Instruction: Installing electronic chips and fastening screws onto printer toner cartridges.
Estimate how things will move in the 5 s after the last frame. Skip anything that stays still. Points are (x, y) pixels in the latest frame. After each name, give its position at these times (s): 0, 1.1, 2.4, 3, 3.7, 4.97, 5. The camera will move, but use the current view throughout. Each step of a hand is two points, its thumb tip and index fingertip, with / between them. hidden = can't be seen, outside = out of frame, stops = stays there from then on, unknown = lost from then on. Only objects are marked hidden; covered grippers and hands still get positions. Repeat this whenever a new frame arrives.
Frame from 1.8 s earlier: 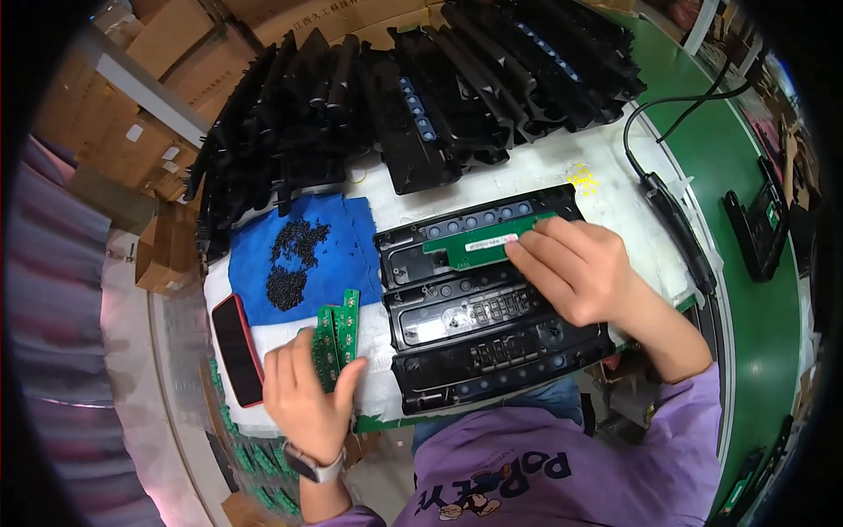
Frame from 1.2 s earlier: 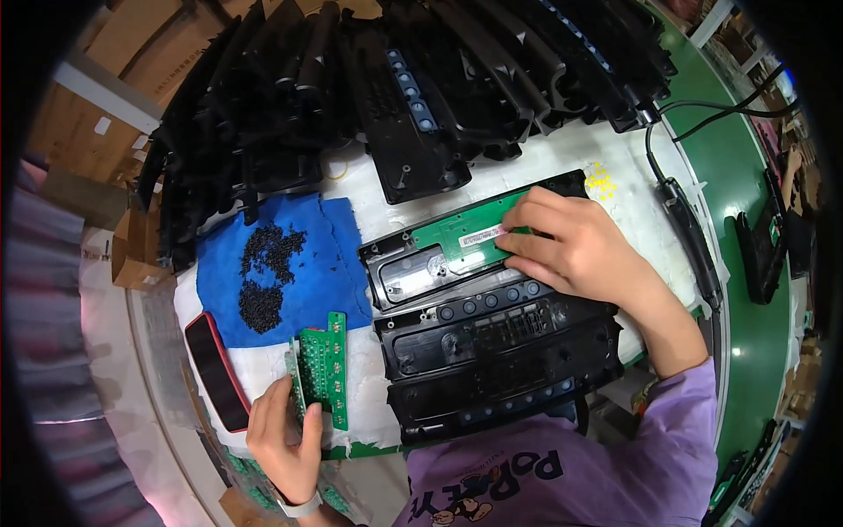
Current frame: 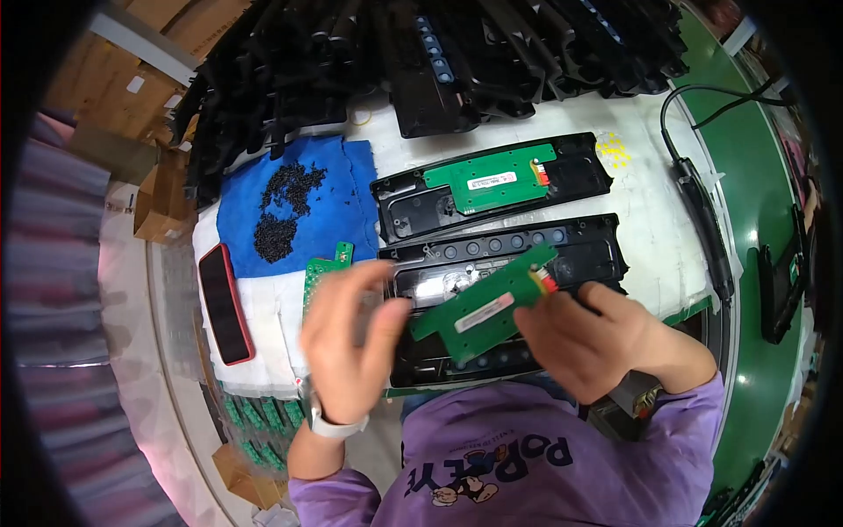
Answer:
green circuit board: (485, 310) (493, 253) (499, 266) stops
green circuit board: (324, 270) (306, 291) (486, 331) (518, 341) (531, 342) stops
black plastic housing: (490, 186) (490, 186) (490, 186) (490, 186) (489, 192) (490, 203) (490, 203)
black plastic housing: (501, 353) (501, 353) (501, 353) (500, 344) (516, 330) (515, 339) (515, 339)
left hand: (402, 301)/(383, 272) (280, 317)/(278, 306) (451, 372)/(426, 333) (479, 377)/(465, 339) (490, 374)/(483, 341) (271, 180)/(280, 185) (269, 182)/(277, 192)
right hand: (553, 319)/(535, 312) (545, 289)/(550, 273) (554, 321)/(542, 305) (548, 321)/(531, 308) (529, 195)/(535, 161) (700, 221)/(710, 196) (700, 220)/(708, 197)

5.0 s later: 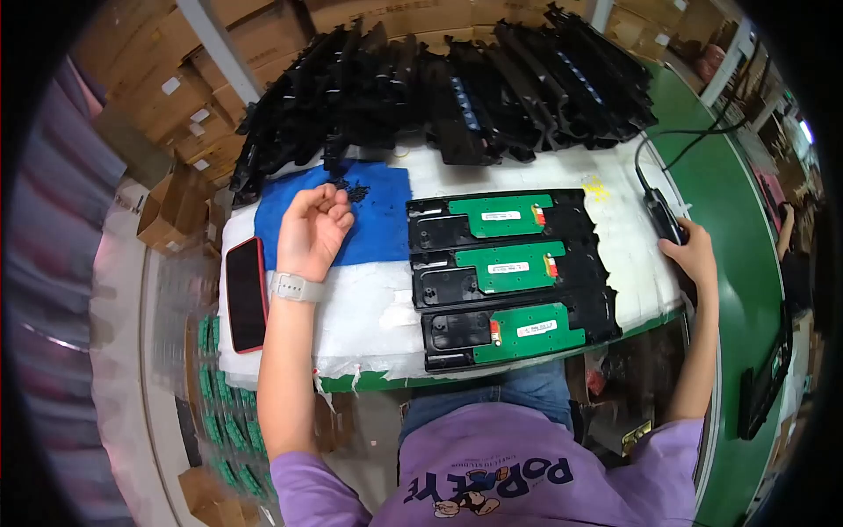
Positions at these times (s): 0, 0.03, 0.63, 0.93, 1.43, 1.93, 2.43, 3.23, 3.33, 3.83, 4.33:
black electric screwdriver: (670, 235) (670, 234) (658, 109) (614, 82) (590, 101) (550, 83) (508, 90) (586, 93) (587, 97) (578, 103) (545, 92)
left hand: (323, 185)/(330, 191) (322, 187)/(327, 196) (462, 195)/(473, 199) (464, 206)/(475, 214) (474, 237)/(475, 229) (411, 199)/(425, 190) (404, 183)/(420, 194) (441, 205)/(451, 199) (443, 205)/(453, 200) (456, 222)/(460, 210) (405, 189)/(416, 185)
right hand: (668, 243)/(676, 223) (668, 242)/(674, 223) (696, 81)/(616, 42) (671, 48)/(583, 14) (617, 64)/(557, 54) (516, 77)/(509, 89) (470, 94)/(474, 104) (639, 61)/(581, 38) (634, 61)/(578, 44) (620, 68)/(567, 60) (515, 79)/(508, 91)

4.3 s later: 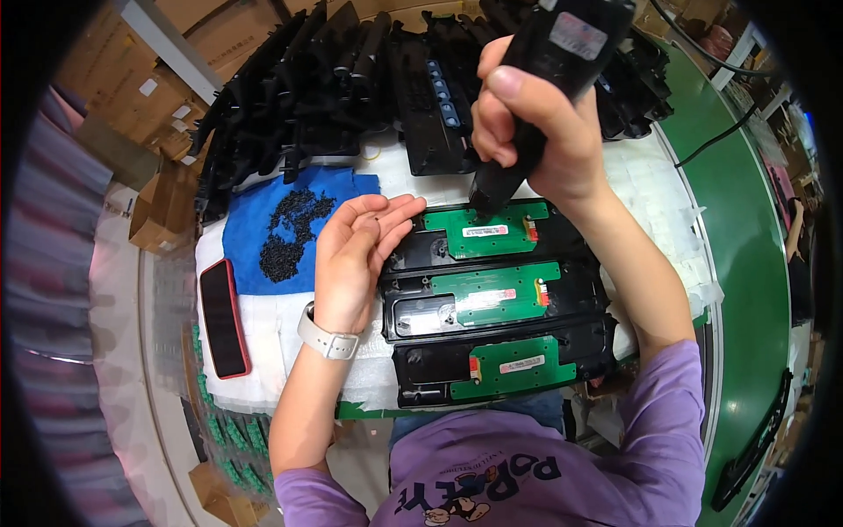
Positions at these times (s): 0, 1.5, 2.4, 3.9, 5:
black electric screwdriver: (543, 92) (594, 117) (530, 121) (594, 128) (539, 85)
left hand: (373, 205)/(387, 198) (429, 238)/(436, 235) (372, 206)/(391, 202) (435, 257)/(436, 241) (387, 209)/(399, 215)
right hand: (497, 73)/(490, 87) (663, 56)/(579, 33) (464, 127)/(464, 138) (638, 55)/(564, 42) (488, 93)/(498, 103)

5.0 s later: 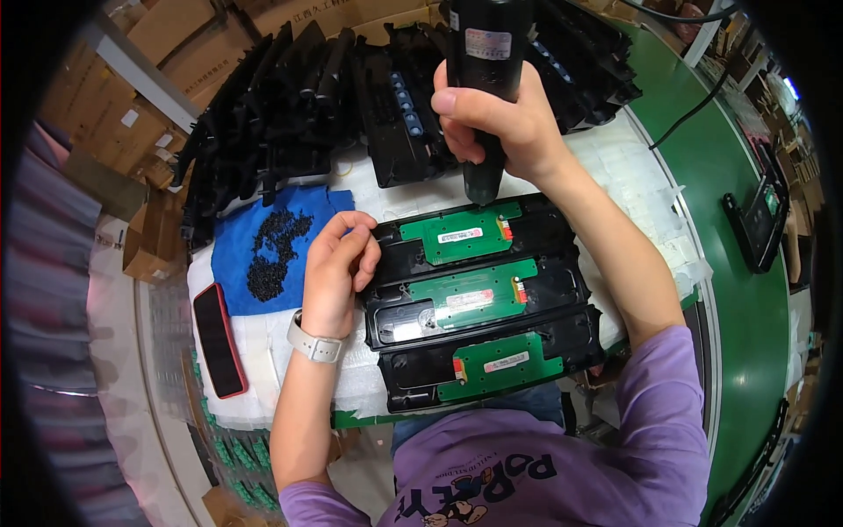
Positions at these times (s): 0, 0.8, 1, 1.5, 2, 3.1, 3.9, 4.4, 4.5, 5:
black electric screwdriver: (487, 86) (558, 114) (555, 116) (545, 124) (497, 116) (570, 124) (515, 95) (502, 97) (494, 102) (599, 126)
left hand: (361, 222)/(374, 227) (424, 259)/(423, 256) (425, 263)/(422, 254) (428, 260)/(429, 249) (354, 229)/(369, 220) (417, 253)/(420, 259) (353, 230)/(367, 218) (364, 227)/(381, 223) (365, 227)/(382, 222) (389, 234)/(401, 243)
right hand: (437, 100)/(450, 108) (604, 43)/(520, 37) (584, 42)/(497, 40) (560, 33)/(500, 40) (441, 127)/(445, 137) (631, 55)/(539, 40) (466, 98)/(465, 108) (449, 117)/(465, 131) (435, 142)/(455, 148) (629, 68)/(537, 58)

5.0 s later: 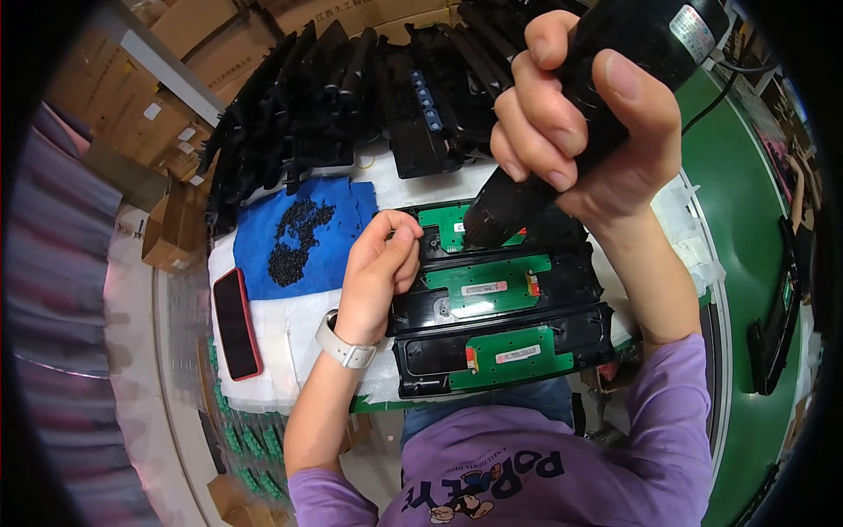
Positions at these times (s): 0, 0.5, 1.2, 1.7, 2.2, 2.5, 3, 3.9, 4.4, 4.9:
black electric screwdriver: (595, 112) (601, 119) (584, 120) (590, 96) (592, 95) (588, 95) (570, 97) (616, 148) (591, 165) (610, 139)
left hand: (408, 223)/(419, 232) (442, 259)/(436, 254) (442, 253)/(443, 254) (319, 228)/(303, 218) (307, 216)/(301, 216) (345, 214)/(349, 211) (408, 234)/(411, 223) (445, 260)/(453, 248) (463, 278)/(465, 261) (355, 238)/(352, 220)
right hand: (619, 58)/(538, 53) (646, 60)/(546, 48) (613, 52)/(533, 46) (559, 76)/(545, 76) (562, 75)/(554, 83) (554, 76)/(549, 86) (527, 97)/(534, 108) (665, 95)/(600, 73) (655, 111)/(593, 95) (649, 81)/(600, 74)

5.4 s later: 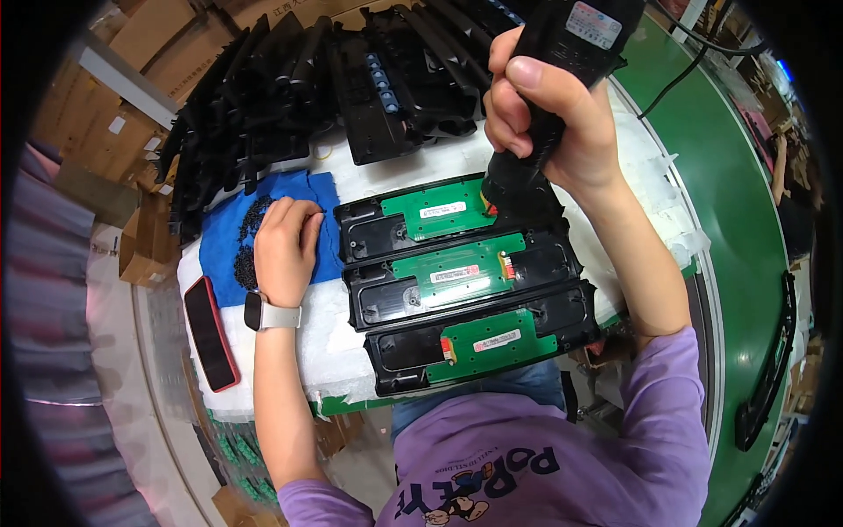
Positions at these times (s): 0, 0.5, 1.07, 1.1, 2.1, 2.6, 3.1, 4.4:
black electric screwdriver: (553, 92) (548, 99) (529, 97) (526, 96) (558, 133) (393, 76) (362, 90) (527, 101)
left hand: (318, 216)/(314, 212) (314, 205)/(310, 207) (384, 225)/(381, 217) (384, 225)/(381, 216) (419, 250)/(422, 219) (322, 214)/(313, 214) (323, 214)/(321, 205) (383, 236)/(384, 220)
right hand: (513, 65)/(501, 78) (503, 78)/(495, 93) (462, 108)/(479, 128) (459, 112)/(478, 132) (640, 57)/(572, 45) (333, 73)/(333, 75) (303, 104)/(316, 105) (619, 15)/(499, 1)

